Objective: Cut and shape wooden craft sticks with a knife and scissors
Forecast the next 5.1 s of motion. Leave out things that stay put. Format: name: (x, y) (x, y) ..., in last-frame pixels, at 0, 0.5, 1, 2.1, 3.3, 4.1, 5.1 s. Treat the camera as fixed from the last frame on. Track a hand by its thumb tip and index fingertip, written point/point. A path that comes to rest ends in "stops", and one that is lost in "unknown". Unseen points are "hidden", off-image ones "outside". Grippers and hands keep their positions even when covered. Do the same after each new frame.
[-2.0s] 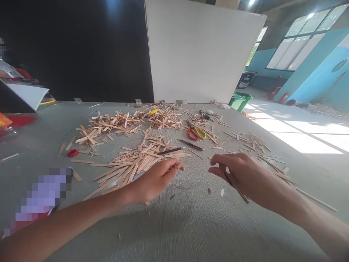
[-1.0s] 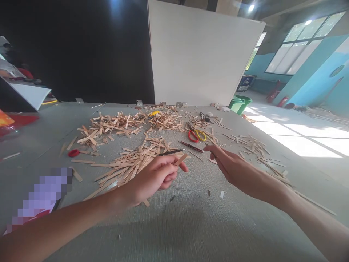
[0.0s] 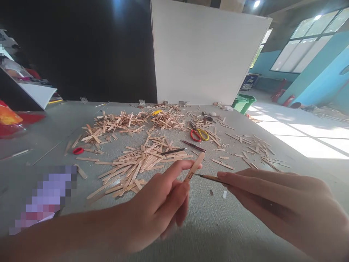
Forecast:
short wooden craft stick with a dark mark: (194, 168) (195, 170) (192, 169) (185, 177) (182, 174) (184, 175) (182, 170)
craft knife with black and brass handle: (232, 185) (232, 185) (224, 184) (196, 179) (193, 181) (193, 182) (203, 178)
left hand: (190, 181)/(196, 176) (193, 186)/(195, 166) (192, 182)/(190, 163) (191, 187)/(190, 183) (189, 187)/(186, 171) (187, 191)/(186, 171) (187, 178)/(183, 163)
right hand: (236, 189)/(217, 179) (245, 191)/(222, 181) (243, 198)/(217, 181) (210, 182)/(203, 186) (201, 181)/(197, 182) (205, 183)/(201, 187) (222, 188)/(199, 174)

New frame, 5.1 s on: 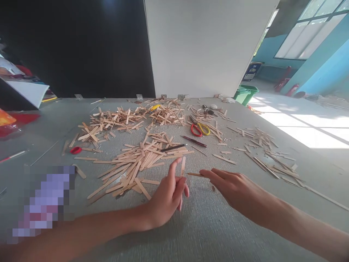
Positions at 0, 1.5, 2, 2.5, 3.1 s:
short wooden craft stick with a dark mark: (183, 168) (176, 162) (177, 162) (183, 176) (185, 179)
craft knife with black and brass handle: (205, 176) hidden hidden (220, 159) (210, 159)
left hand: (188, 177)/(184, 161) (182, 184)/(186, 152) (185, 178)/(185, 162) (184, 182)/(170, 191) (182, 181)/(180, 183)

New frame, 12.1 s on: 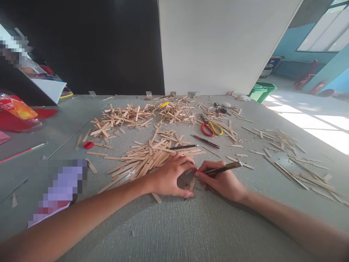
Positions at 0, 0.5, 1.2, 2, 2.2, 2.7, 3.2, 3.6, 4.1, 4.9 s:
craft knife with black and brass handle: (219, 170) (218, 170) (221, 172) (214, 156) (214, 156) (217, 162) (217, 166) (216, 169) (215, 169) (215, 173)
left hand: (194, 200)/(199, 173) (193, 200)/(198, 173) (184, 163)/(192, 161) (182, 162)/(192, 159) (182, 161)/(191, 158) (183, 162)/(191, 162) (198, 197)/(201, 171) stops
right hand: (195, 174)/(199, 179) (194, 176)/(199, 181) (194, 178)/(196, 180) (208, 155)/(205, 163) (209, 154)/(208, 168) (213, 152)/(216, 177) (200, 170)/(197, 174) (197, 173)/(196, 176) (198, 173)/(196, 177) (197, 179)/(195, 182)

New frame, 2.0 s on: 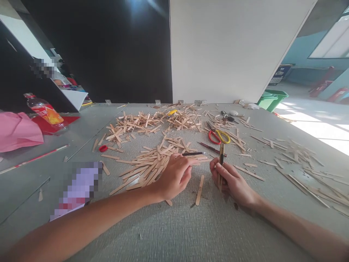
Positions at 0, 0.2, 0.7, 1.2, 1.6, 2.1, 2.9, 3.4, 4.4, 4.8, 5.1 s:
craft knife with black and brass handle: (221, 164) (222, 164) (224, 170) (224, 174) (223, 177) (223, 177) (223, 181) stops
left hand: (190, 168)/(200, 165) (190, 167)/(199, 165) (191, 168)/(198, 168) (205, 205)/(209, 178) (205, 208)/(210, 177) (204, 208)/(210, 177) (203, 206)/(208, 178) (204, 206)/(211, 180) stops
right hand: (216, 162)/(212, 171) (216, 162)/(216, 175) (220, 160)/(224, 185) (207, 177)/(204, 182) (204, 180)/(203, 183) (205, 180)/(203, 184) (204, 185)/(203, 189) stops

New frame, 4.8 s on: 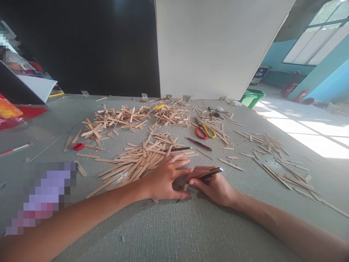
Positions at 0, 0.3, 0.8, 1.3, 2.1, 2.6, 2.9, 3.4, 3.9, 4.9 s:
short wooden craft stick with a dark mark: (187, 186) (186, 186) (186, 186) (189, 184) (182, 178) (187, 186) (187, 186) (187, 187) (186, 188) (185, 179)
craft knife with black and brass handle: (206, 175) (206, 175) (206, 177) (207, 174) (214, 180) (214, 177) (213, 178) (213, 181) (212, 182) (217, 181)
left hand: (189, 201)/(198, 174) (190, 201)/(197, 173) (190, 201)/(199, 175) (190, 198)/(194, 173) (181, 194)/(188, 172) (190, 205)/(195, 178) (190, 205)/(197, 176) (189, 204)/(198, 177) (188, 205)/(196, 184) (178, 186)/(191, 177)
right hand: (190, 181)/(186, 184) (190, 182)/(186, 184) (190, 182)/(186, 184) (191, 177)/(188, 183) (191, 173)/(195, 177) (190, 175)/(199, 187) (189, 178)/(198, 187) (188, 181)/(197, 189) (190, 178)/(198, 188) (193, 173)/(201, 184)

